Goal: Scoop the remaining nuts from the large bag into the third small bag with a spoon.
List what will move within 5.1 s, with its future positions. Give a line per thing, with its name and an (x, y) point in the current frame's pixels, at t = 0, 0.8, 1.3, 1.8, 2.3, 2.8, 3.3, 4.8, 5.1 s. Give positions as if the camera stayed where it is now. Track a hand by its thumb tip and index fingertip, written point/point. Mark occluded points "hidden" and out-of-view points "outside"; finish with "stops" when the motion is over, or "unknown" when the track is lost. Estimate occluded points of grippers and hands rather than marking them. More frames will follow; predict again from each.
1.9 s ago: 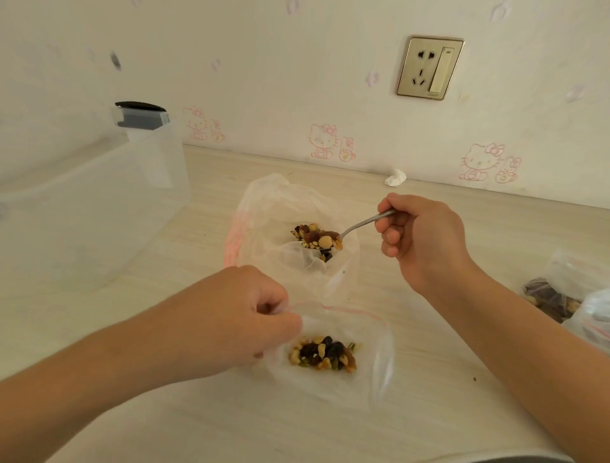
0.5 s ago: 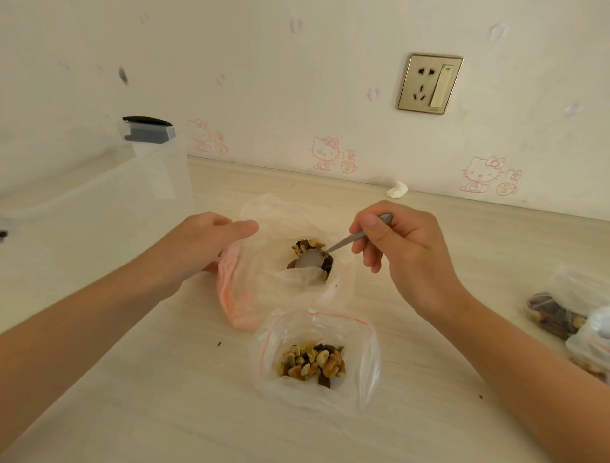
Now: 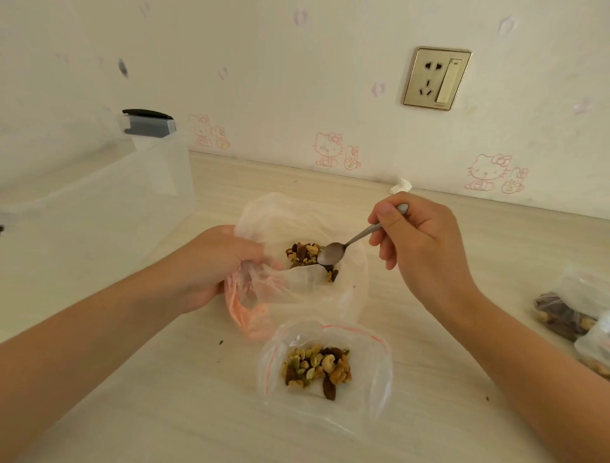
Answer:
metal spoon: (356, 238) (344, 244) (343, 247) (343, 248) (346, 240) (349, 239) (350, 249) (349, 251) (355, 245)
small clear zip bag of mixed nuts: (324, 372) (324, 372) (324, 372) (324, 372) (324, 372) (324, 372) (319, 351) (308, 376) (308, 376)
left hand: (270, 269)/(279, 260) (272, 241)/(286, 250) (277, 241)/(302, 257) (260, 275)/(289, 267) (261, 260)/(281, 253) (273, 227)/(260, 215) (292, 314)/(258, 341) (260, 257)/(251, 261) (282, 255)/(274, 253)
right hand: (385, 204)/(371, 223) (371, 221)/(355, 235) (372, 222)/(357, 237) (372, 228)/(359, 238) (384, 223)/(372, 231) (387, 219)/(376, 227) (384, 212)/(379, 227) (376, 212)/(360, 230) (385, 207)/(368, 226)

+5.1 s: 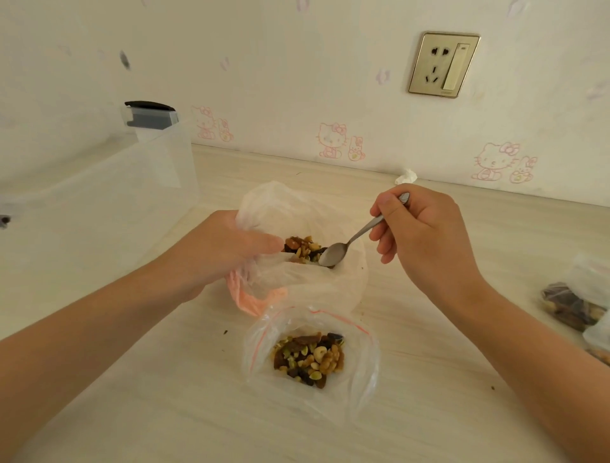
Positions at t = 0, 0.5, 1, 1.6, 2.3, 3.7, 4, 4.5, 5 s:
metal spoon: (358, 235) (344, 238) (339, 240) (337, 242) (338, 240) (349, 228) (349, 230) (349, 244) (368, 222)
large translucent plastic bag with pink rim: (297, 250) (292, 253) (282, 257) (269, 262) (271, 254) (274, 255) (271, 228) stops
small clear zip bag of mixed nuts: (312, 361) (312, 361) (312, 361) (312, 361) (312, 361) (312, 361) (312, 361) (304, 326) (313, 333)
left hand: (286, 246)/(278, 244) (254, 255)/(268, 252) (264, 253)/(258, 253) (264, 265)/(263, 262) (257, 250)/(256, 246) (249, 219)/(231, 194) (308, 306)/(297, 285) (297, 284)/(282, 305) (296, 285)/(285, 308)
right hand: (389, 197)/(372, 215) (371, 207)/(356, 225) (367, 212)/(353, 229) (364, 213)/(349, 230) (366, 212)/(351, 228) (394, 208)/(381, 217) (393, 206)/(380, 215) (391, 196)/(384, 213) (419, 175)/(402, 199)

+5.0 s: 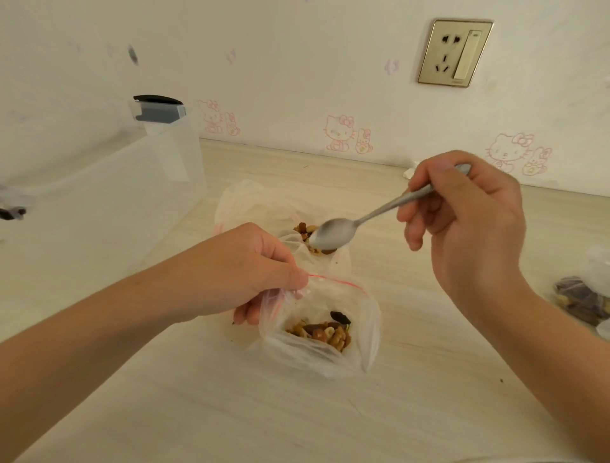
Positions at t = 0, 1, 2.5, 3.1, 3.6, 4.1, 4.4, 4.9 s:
metal spoon: (376, 213) (356, 219) (375, 221) (378, 213) (370, 212) (362, 242) (374, 228) (363, 208)
large translucent plastic bag with pink rim: (278, 220) (338, 206) (338, 200) (331, 208) (324, 190) stops
small clear zip bag of mixed nuts: (320, 325) (331, 354) (331, 354) (331, 354) (331, 354) (319, 311) (320, 311) (323, 323)
left hand: (303, 277)/(292, 299) (312, 191)/(290, 212) (315, 214)/(322, 214) (298, 215)/(291, 212) (331, 312)/(303, 307) (305, 260)/(290, 277) (307, 259)/(290, 275) (292, 200)/(288, 257)
right hand: (428, 165)/(411, 189) (381, 197)/(366, 211) (409, 199)/(393, 211) (420, 196)/(406, 203) (415, 188)/(404, 195) (400, 186)/(390, 211) (414, 179)/(399, 205) (397, 183)/(378, 197)

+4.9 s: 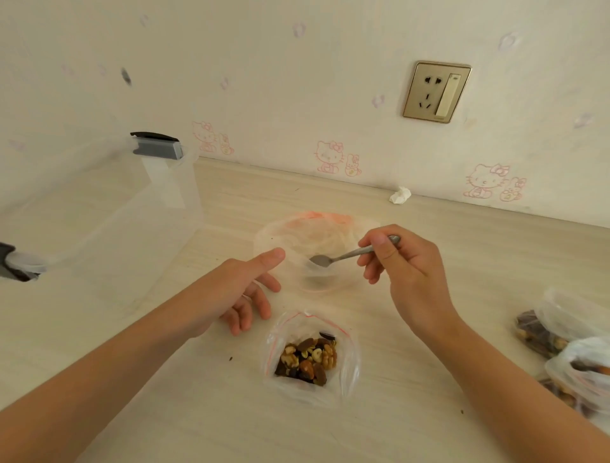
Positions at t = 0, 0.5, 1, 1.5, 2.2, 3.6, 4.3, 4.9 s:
metal spoon: (347, 255) (356, 257) (362, 259) (354, 262) (348, 264) (353, 259) (335, 304) (338, 269)
small clear zip bag of mixed nuts: (312, 358) (312, 358) (312, 358) (312, 358) (312, 358) (312, 358) (300, 340) (301, 347)
left hand: (283, 250)/(280, 292) (273, 261)/(277, 257) (288, 264)/(295, 263) (298, 258)/(311, 261) (278, 284)/(295, 273) (311, 333)/(278, 337) (293, 304)/(270, 325) (287, 253)/(275, 293)
right hand: (377, 233)/(361, 245) (388, 232)/(372, 245) (388, 230)/(374, 245) (383, 240)/(368, 252) (379, 244)/(363, 255) (390, 236)/(379, 245) (358, 266)/(346, 284) (358, 249)/(344, 262)

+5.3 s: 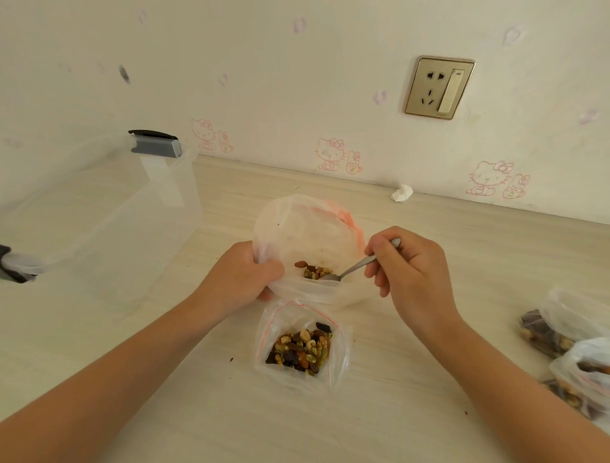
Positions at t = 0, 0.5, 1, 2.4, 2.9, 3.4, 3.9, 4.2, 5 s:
metal spoon: (356, 266) (358, 262) (357, 264) (352, 255) (354, 248) (352, 245) (340, 309) (376, 243) (337, 268)
large translucent plastic bag with pink rim: (310, 248) (309, 244) (307, 244) (301, 245) (315, 260) (315, 260) (315, 260) (315, 260) (320, 240)
left hand: (278, 270)/(283, 275) (277, 277)/(291, 279) (292, 260)/(293, 277) (290, 253)/(287, 274) (300, 324)/(266, 336) (297, 304)/(270, 326) (298, 294)/(269, 321) (300, 274)/(264, 318) (268, 246)/(269, 250)
right hand: (378, 240)/(364, 255) (388, 239)/(372, 251) (385, 242)/(370, 255) (390, 242)/(380, 249) (396, 232)/(386, 239) (397, 226)/(386, 233) (367, 262)/(355, 285) (424, 214)/(407, 231) (361, 247)/(347, 258)

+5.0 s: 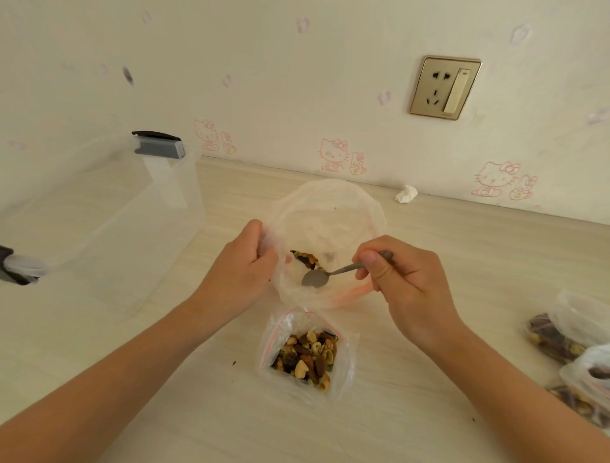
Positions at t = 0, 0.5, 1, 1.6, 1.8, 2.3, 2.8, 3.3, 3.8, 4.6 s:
metal spoon: (341, 270) (365, 259) (358, 265) (353, 265) (353, 265) (353, 261) (356, 256) (348, 263) (343, 306) (350, 298)
large translucent plastic bag with pink rim: (324, 242) (322, 245) (319, 246) (319, 247) (320, 247) (310, 245) (287, 243) stops
left hand: (271, 248)/(272, 252) (298, 260)/(290, 249) (291, 262)/(295, 261) (296, 263)/(301, 268) (294, 261)/(301, 257) (280, 260)/(291, 258) (278, 231)/(262, 227) (307, 319)/(282, 328) (300, 297)/(276, 323) (268, 252)/(250, 293)
right hand: (366, 249)/(351, 261) (398, 231)/(381, 246) (388, 236)/(373, 251) (385, 241)/(370, 255) (385, 244)/(369, 256) (391, 246)/(377, 253) (396, 240)/(383, 248) (393, 236)/(381, 248) (375, 267)/(359, 283) (388, 253)/(376, 275)

